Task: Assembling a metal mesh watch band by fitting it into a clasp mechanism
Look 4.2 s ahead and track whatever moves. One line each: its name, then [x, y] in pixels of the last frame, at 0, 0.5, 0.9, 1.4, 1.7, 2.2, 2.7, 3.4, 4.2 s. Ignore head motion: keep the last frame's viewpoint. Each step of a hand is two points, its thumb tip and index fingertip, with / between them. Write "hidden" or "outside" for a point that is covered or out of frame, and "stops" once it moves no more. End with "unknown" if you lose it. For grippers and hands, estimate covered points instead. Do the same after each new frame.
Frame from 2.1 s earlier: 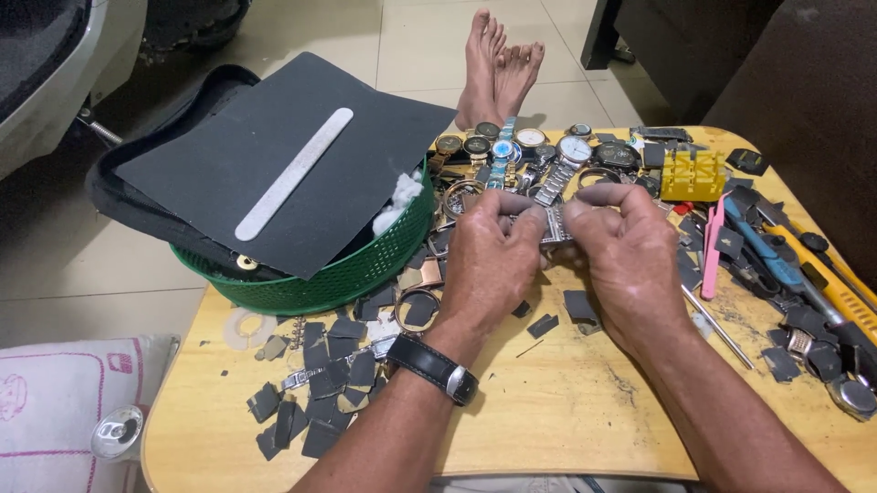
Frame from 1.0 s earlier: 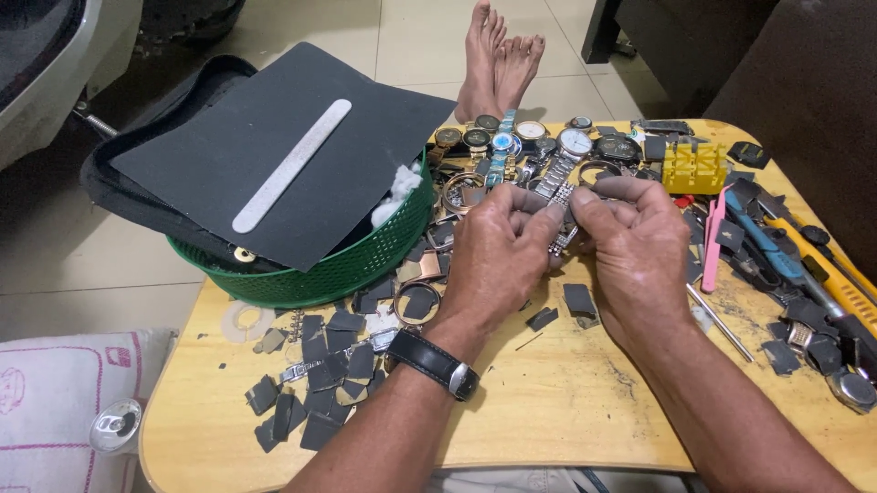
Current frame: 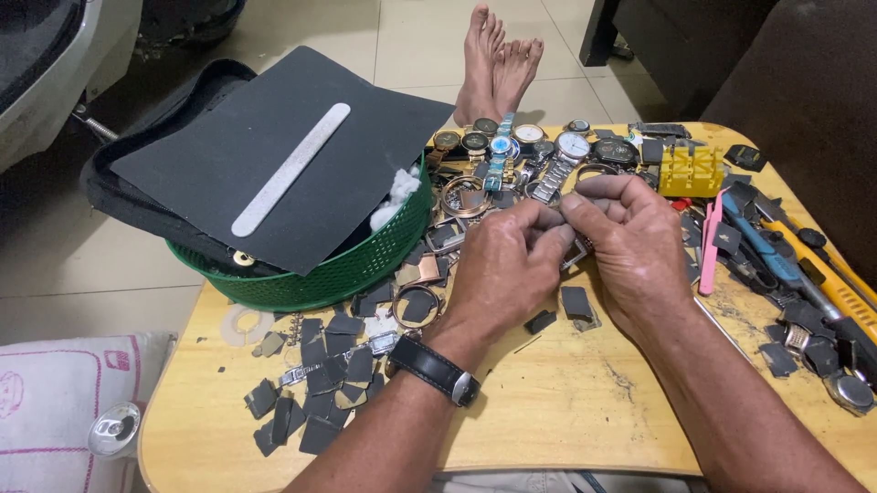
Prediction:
silver rectangular watch case with metal mesh band: [574, 242] [571, 236] [572, 236] [570, 238] [563, 233] [563, 235] [560, 228] [557, 221] [560, 220]
left hand: [559, 233]/[567, 233] [553, 228]/[558, 225] [557, 230]/[559, 228] [555, 229]/[559, 228] [545, 221]/[550, 221] [544, 224]/[550, 224] [542, 223]/[547, 221] stops

